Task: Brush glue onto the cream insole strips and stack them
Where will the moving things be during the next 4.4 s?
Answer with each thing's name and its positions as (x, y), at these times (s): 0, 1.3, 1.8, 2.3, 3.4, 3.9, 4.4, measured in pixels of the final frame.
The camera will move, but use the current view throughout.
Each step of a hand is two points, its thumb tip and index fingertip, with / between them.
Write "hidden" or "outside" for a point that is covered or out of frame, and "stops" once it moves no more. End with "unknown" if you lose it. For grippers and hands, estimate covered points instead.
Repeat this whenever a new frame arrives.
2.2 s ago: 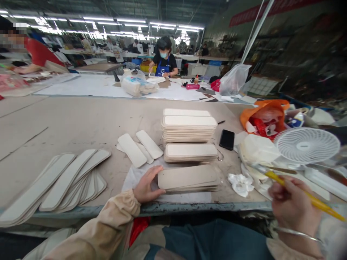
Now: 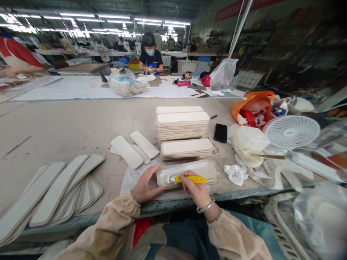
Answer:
yellow-handled glue brush: (186, 180) (231, 173) (240, 173) (250, 173) hidden hidden hidden
white insole strip: (127, 152) (127, 152) (127, 152) (126, 150) (109, 160) (148, 187) (222, 241)
left hand: (163, 188)/(160, 167) (162, 187)/(161, 168) (155, 180)/(151, 162) (139, 166)/(137, 160) (115, 162)/(120, 158) unknown
right hand: (182, 176)/(181, 181) (225, 168)/(223, 172) unknown

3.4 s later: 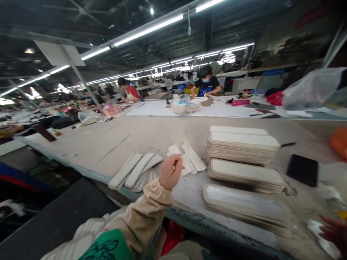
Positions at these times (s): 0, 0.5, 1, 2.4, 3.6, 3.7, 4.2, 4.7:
yellow-handled glue brush: hidden hidden hidden (297, 202) (301, 205) (301, 209) (265, 207) (306, 215)
white insole strip: (178, 159) (207, 186) outside (239, 194) (236, 196) (238, 196) (236, 196) (243, 197)

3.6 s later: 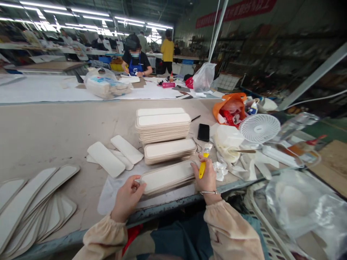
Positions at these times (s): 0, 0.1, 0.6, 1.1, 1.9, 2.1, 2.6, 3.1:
yellow-handled glue brush: (204, 161) (204, 164) (187, 172) (206, 166) (217, 168) (216, 170) (210, 162) (212, 160)
white insole strip: (167, 176) (168, 176) (166, 177) (170, 175) (184, 180) (184, 174) (176, 165) (176, 179)
beige insole backing strip: (167, 178) (167, 178) (167, 178) (170, 177) (183, 181) (182, 175) (175, 166) (175, 180)
left hand: (144, 183)/(141, 178) (145, 183)/(142, 178) (147, 182)/(142, 178) (149, 180)/(144, 177) (171, 171)/(165, 166) (170, 163)/(164, 159) (155, 154)/(148, 152) (154, 183)/(153, 178)
right hand: (194, 165)/(199, 162) (193, 167)/(198, 165) (181, 180)/(183, 178) (195, 170)/(202, 166) (210, 170)/(214, 168) (208, 172)/(212, 169) (200, 170)/(210, 167) (205, 164)/(215, 164)

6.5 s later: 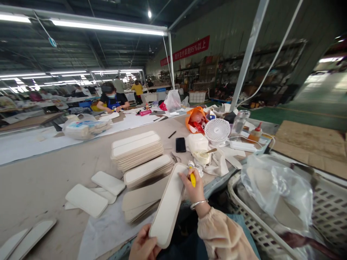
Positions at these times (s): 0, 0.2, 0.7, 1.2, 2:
left hand: (158, 235)/(156, 227) (158, 232)/(162, 223) (163, 232)/(165, 231) (165, 238)/(163, 228) (164, 239)/(162, 230)

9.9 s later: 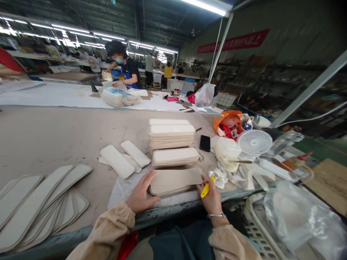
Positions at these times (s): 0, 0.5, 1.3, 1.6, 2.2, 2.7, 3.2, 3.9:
yellow-handled glue brush: (208, 188) (206, 182) (176, 176) (179, 173) (192, 181) (171, 179) (169, 176) (208, 171)
right hand: (199, 185)/(203, 183) (199, 180)/(202, 178) (175, 170)/(171, 176) (176, 167)/(175, 174) (188, 177)/(189, 180) (166, 175)/(164, 181) (169, 170)/(167, 176) (202, 167)/(202, 170)

